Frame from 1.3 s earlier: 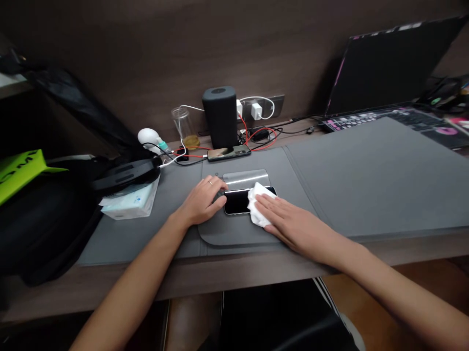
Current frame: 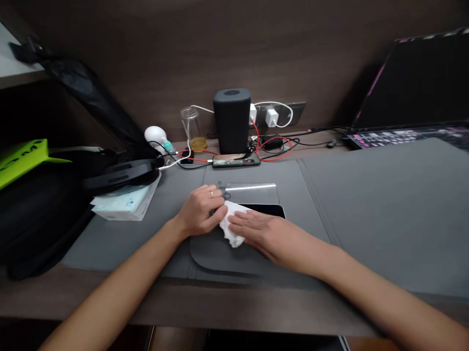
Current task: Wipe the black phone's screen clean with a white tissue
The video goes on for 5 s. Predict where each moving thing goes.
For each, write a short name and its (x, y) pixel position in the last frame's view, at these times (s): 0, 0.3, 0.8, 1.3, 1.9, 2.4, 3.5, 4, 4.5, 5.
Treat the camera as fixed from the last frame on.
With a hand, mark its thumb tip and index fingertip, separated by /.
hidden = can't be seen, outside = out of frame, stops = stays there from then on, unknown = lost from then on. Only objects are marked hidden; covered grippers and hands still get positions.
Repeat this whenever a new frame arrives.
white tissue: (233, 222) (272, 225) (228, 213) (261, 212) (270, 219) (232, 222) (273, 222) (252, 225) (336, 194) (336, 194)
left hand: (227, 205)/(216, 216) (215, 192)/(224, 187) (215, 197)/(226, 183) (215, 197)/(220, 195) (222, 205)/(221, 206) (215, 198)/(215, 201) (223, 199)/(229, 200) (220, 194)/(226, 180) (222, 198)/(227, 180) (229, 203)/(232, 181)
right hand: (248, 241)/(228, 229) (288, 246)/(265, 230) (240, 235)/(223, 222) (262, 233)/(248, 217) (278, 243)/(259, 223) (246, 241)/(226, 227) (283, 242)/(263, 225) (273, 231)/(253, 224) (270, 189)/(267, 182) (264, 178)/(271, 185)

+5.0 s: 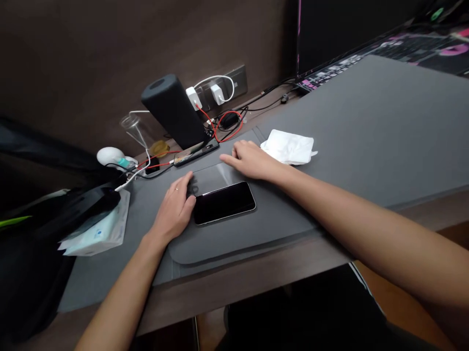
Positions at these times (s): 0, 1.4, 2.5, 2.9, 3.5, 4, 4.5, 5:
white tissue: (289, 147) (289, 147) (289, 147) (289, 147) (289, 147) (278, 147) (215, 192) (226, 182)
clear screen protector: (218, 177) (212, 204) (214, 206) (212, 204) (211, 202) (208, 203) (193, 204) (197, 204)
left hand: (192, 194)/(191, 172) (200, 221)/(203, 200) (202, 221)/(203, 202) (201, 223)/(201, 196) (201, 219)/(197, 193) (200, 217)/(197, 200) (200, 216)/(195, 194) (200, 216)/(193, 193)
right hand: (218, 157)/(230, 161) (243, 210)/(229, 192) (248, 211)/(231, 190) (246, 209)/(229, 180) (245, 203)/(228, 180) (278, 155)/(275, 145) (211, 199)/(215, 200) (222, 195)/(225, 197)

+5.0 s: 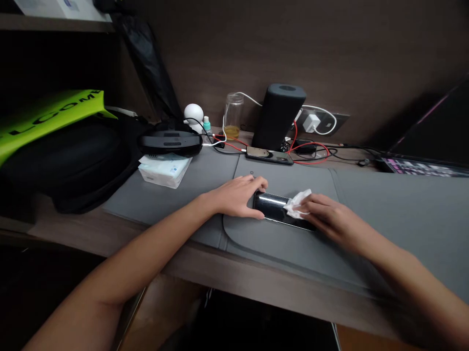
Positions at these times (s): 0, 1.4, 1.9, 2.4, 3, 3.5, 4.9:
white tissue: (298, 204) (305, 212) (295, 213) (262, 203) (261, 200) (271, 202) (298, 204)
clear screen protector: (281, 209) (285, 213) (281, 212) (274, 216) (272, 217) (273, 217) (282, 215)
right hand: (301, 215)/(291, 215) (307, 216)/(299, 220) (299, 216)/(292, 221) (269, 208)/(267, 214) (268, 206)/(263, 210) (280, 210)/(274, 214) (301, 209)/(296, 212)

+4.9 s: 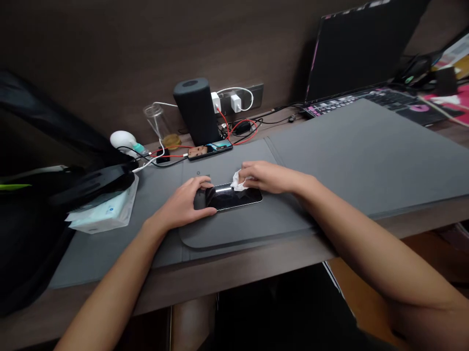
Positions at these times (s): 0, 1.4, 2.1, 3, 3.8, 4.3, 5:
white tissue: (239, 180) (241, 179) (228, 185) (237, 195) (236, 201) (268, 197) (271, 195)
clear screen protector: (233, 195) (232, 196) (220, 195) (224, 193) (221, 196) (232, 193) (233, 193)
right hand: (244, 183)/(244, 187) (244, 183)/(242, 182) (236, 196)/(228, 196) (236, 200)/(234, 198) (233, 199)/(238, 204) (259, 191)/(266, 201) (264, 189)/(266, 196)

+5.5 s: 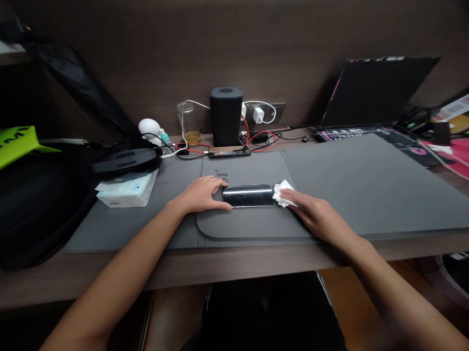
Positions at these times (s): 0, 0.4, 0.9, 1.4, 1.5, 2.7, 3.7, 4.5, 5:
white tissue: (284, 193) (259, 193) (232, 196) (248, 194) (234, 196) (277, 193) (307, 168) stops
clear screen protector: (249, 195) (247, 197) (228, 196) (238, 197) (262, 193) (249, 195) (233, 197) (232, 195) (248, 193)
left hand: (232, 208)/(227, 188) (232, 208)/(228, 187) (232, 208)/(226, 189) (232, 208)/(226, 189) (232, 208)/(226, 190) (232, 208)/(227, 188) (233, 210)/(225, 191) (231, 209)/(219, 194) (231, 206)/(229, 189)
right hand: (289, 204)/(278, 197) (266, 188)/(260, 188) (231, 228)/(231, 189) (243, 224)/(244, 189) (228, 224)/(231, 189) (297, 201)/(276, 189) (220, 210)/(223, 187) (219, 210)/(224, 189) (267, 191)/(263, 178)

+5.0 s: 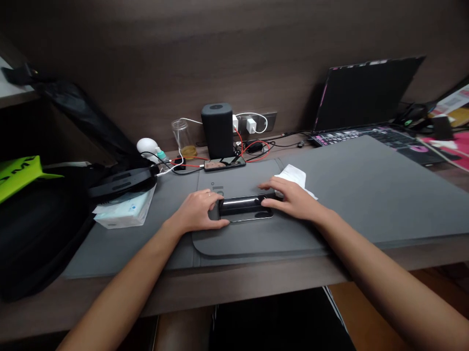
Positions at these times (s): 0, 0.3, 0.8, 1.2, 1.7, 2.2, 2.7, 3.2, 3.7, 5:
white tissue: (294, 177) (294, 177) (294, 177) (289, 186) (285, 182) (254, 208) (218, 208) (251, 208) (223, 212) (291, 181)
clear screen protector: (245, 206) (243, 205) (242, 197) (239, 188) stops
left hand: (227, 221)/(224, 203) (225, 211)/(222, 203) (218, 191)/(221, 201) (213, 187)/(217, 188) (226, 206)/(223, 198) (231, 224)/(227, 200) (231, 225)/(225, 195) (229, 220)/(227, 198) (214, 195)/(223, 196) (212, 189)/(222, 178)
right hand: (261, 203)/(257, 190) (268, 214)/(259, 191) (268, 188)/(262, 194) (283, 180)/(284, 170) (289, 190)/(281, 184) (262, 230)/(250, 209) (222, 260)/(217, 211) (256, 247)/(249, 204) (232, 230)/(219, 215) (303, 192)/(291, 187)

